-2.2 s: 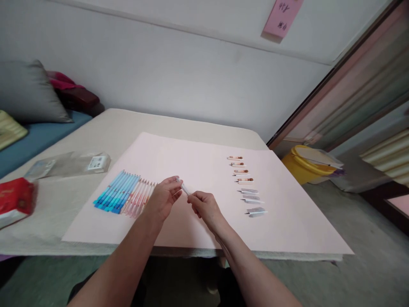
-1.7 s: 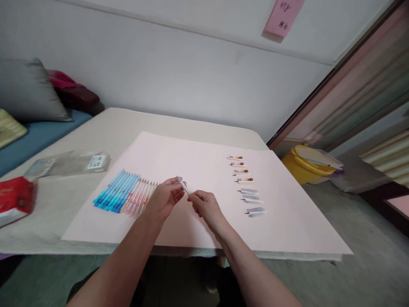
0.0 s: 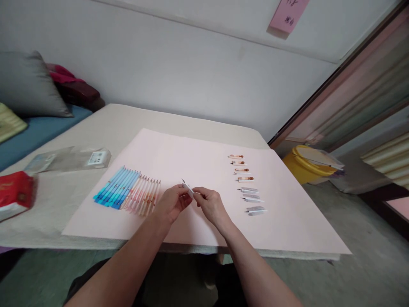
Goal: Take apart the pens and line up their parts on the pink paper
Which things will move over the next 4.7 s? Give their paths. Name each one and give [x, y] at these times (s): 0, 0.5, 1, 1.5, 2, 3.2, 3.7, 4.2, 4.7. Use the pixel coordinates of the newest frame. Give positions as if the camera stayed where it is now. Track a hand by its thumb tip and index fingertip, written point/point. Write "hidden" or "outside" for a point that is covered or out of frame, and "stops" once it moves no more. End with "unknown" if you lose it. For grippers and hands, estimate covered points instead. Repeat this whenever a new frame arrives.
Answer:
white pen with refill: [190, 189] [187, 191] [188, 191] [196, 198] [192, 194] [227, 213] [261, 225] [262, 222] [260, 225]
translucent grey pen barrel: [188, 189] [188, 190] [200, 196] [198, 199] [194, 195] [231, 212] [267, 223] [264, 220] [264, 220]
left hand: [191, 191]/[188, 187] [185, 185]/[182, 184] [186, 186]/[183, 185] [196, 193]/[194, 191] [192, 190]/[190, 190] [183, 181]/[182, 182] [188, 185]/[186, 183] stops
right hand: [196, 194]/[189, 193] [194, 195]/[191, 194] [198, 191]/[198, 188] [194, 193]/[196, 192] [193, 195]/[191, 188] [238, 218]/[229, 206] [272, 230]/[259, 219] [272, 223]/[264, 215] [270, 230]/[261, 225]

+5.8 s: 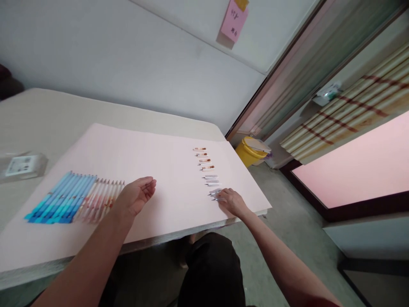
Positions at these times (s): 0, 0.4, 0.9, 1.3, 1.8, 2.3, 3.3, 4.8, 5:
pink pen with refill: hidden hidden hidden [118, 202] [118, 202] [130, 196] [155, 184] [151, 182] [150, 183]
left hand: [152, 179]/[151, 178] [151, 178]/[149, 177] [144, 178]/[143, 177] [158, 183]/[156, 183] [114, 188]/[117, 184] [136, 194]/[130, 189] [152, 174]/[153, 170] [145, 174]/[141, 175] [144, 173]/[140, 175]
right hand: [223, 201]/[220, 198] [222, 200]/[216, 195] [163, 185]/[161, 183] [165, 182]/[165, 184] [168, 188]/[169, 190] [168, 189]/[169, 190] [157, 184]/[155, 191] [158, 184]/[159, 186] [158, 183]/[155, 188]

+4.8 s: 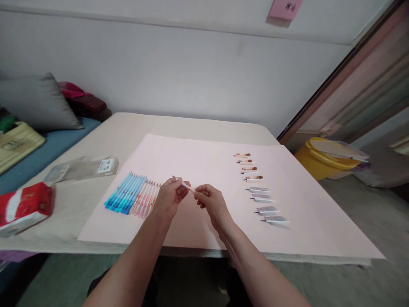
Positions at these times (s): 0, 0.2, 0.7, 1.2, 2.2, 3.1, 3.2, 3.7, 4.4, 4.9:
pink pen with refill: [189, 188] [188, 189] [188, 188] [188, 188] [188, 187] [192, 185] [194, 185] [198, 186] [199, 186] [208, 185]
translucent pink pen barrel: hidden hidden hidden hidden hidden hidden hidden [169, 175] [181, 181] [175, 179]
left hand: [183, 179]/[180, 180] [183, 179]/[179, 180] [182, 178]/[179, 180] [181, 178]/[178, 180] [181, 178]/[178, 180] [182, 178]/[181, 176] [183, 178]/[182, 176] [171, 175]/[170, 176] [184, 180]/[183, 181] [174, 177]/[173, 177]
right hand: [196, 191]/[197, 193] [196, 190]/[193, 196] [198, 189]/[195, 193] [197, 190]/[195, 195] [197, 191]/[197, 191] [200, 189]/[200, 188] [201, 188]/[201, 188] [203, 188]/[202, 188] [201, 187]/[201, 186] [207, 186]/[207, 184]

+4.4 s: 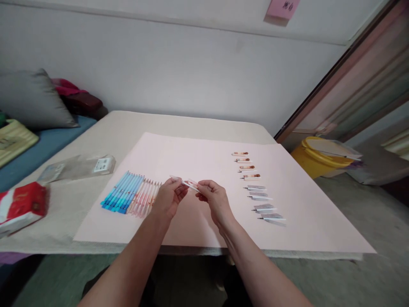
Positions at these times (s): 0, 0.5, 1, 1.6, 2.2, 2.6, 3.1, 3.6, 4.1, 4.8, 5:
pink pen with refill: [197, 185] [206, 183] [199, 184] [198, 185] [196, 186] [195, 187] [207, 175] [214, 151] [213, 150] [212, 154] [211, 154]
translucent pink pen barrel: [179, 180] [173, 178] [174, 178] [192, 187] [194, 188] [194, 189] [209, 174] [215, 148] [214, 148] [212, 149] [211, 148]
left hand: [182, 179]/[180, 180] [172, 176]/[171, 176] [177, 177]/[175, 178] [198, 189]/[196, 186] [196, 186]/[197, 187] [194, 186]/[194, 187] [182, 180]/[180, 179] [174, 176]/[174, 173] [178, 176]/[177, 174] [174, 175]/[173, 173] [174, 174]/[173, 172]
right hand: [199, 186]/[199, 184] [205, 185]/[205, 182] [202, 188]/[202, 184] [203, 188]/[202, 185] [201, 188]/[199, 185] [197, 188]/[196, 184] [209, 175]/[209, 171] [215, 150]/[215, 147] [216, 145]/[214, 145] [216, 156]/[214, 151] [214, 154]/[213, 153]

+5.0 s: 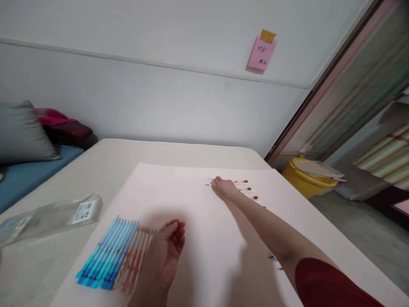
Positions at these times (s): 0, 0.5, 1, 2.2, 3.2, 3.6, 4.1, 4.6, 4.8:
pink pen with refill: hidden hidden hidden [164, 264] [202, 257] [196, 248] [199, 250] [198, 251] [197, 253]
left hand: [178, 224]/[176, 221] [178, 223]/[176, 220] [174, 222]/[171, 221] [168, 247]/[161, 250] [191, 232]/[194, 223] [192, 233]/[193, 229] [189, 232]/[187, 226] [187, 232]/[183, 223] [187, 231]/[183, 223]
right hand: [216, 186]/[215, 184] [212, 180]/[213, 180] [208, 237]/[208, 233] [205, 266]/[206, 261] [203, 252]/[197, 265] [199, 251]/[199, 264] [201, 253]/[200, 264] [201, 254]/[200, 265] [200, 257]/[199, 266]

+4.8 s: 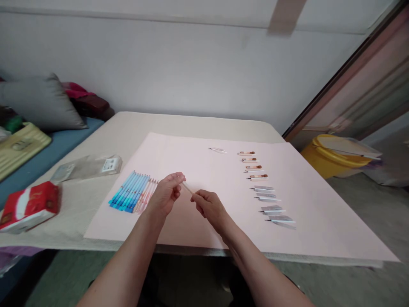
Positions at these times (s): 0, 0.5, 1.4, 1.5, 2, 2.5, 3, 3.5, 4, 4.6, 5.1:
translucent pink pen barrel: hidden hidden hidden hidden hidden hidden [172, 178] [172, 178] [173, 179] [173, 179] [178, 184]
left hand: [184, 178]/[182, 174] [184, 179]/[181, 173] [188, 182]/[186, 175] [187, 181]/[186, 176] [187, 181]/[185, 175] [185, 179]/[184, 179] [172, 176]/[170, 175] [172, 176]/[171, 175] [174, 176]/[173, 176] [177, 177]/[175, 177] [179, 181]/[179, 181]
right hand: [194, 196]/[193, 202] [194, 196]/[193, 202] [196, 194]/[191, 194] [196, 194]/[191, 194] [197, 194]/[191, 194] [198, 194]/[192, 190] [201, 194]/[195, 192] stops

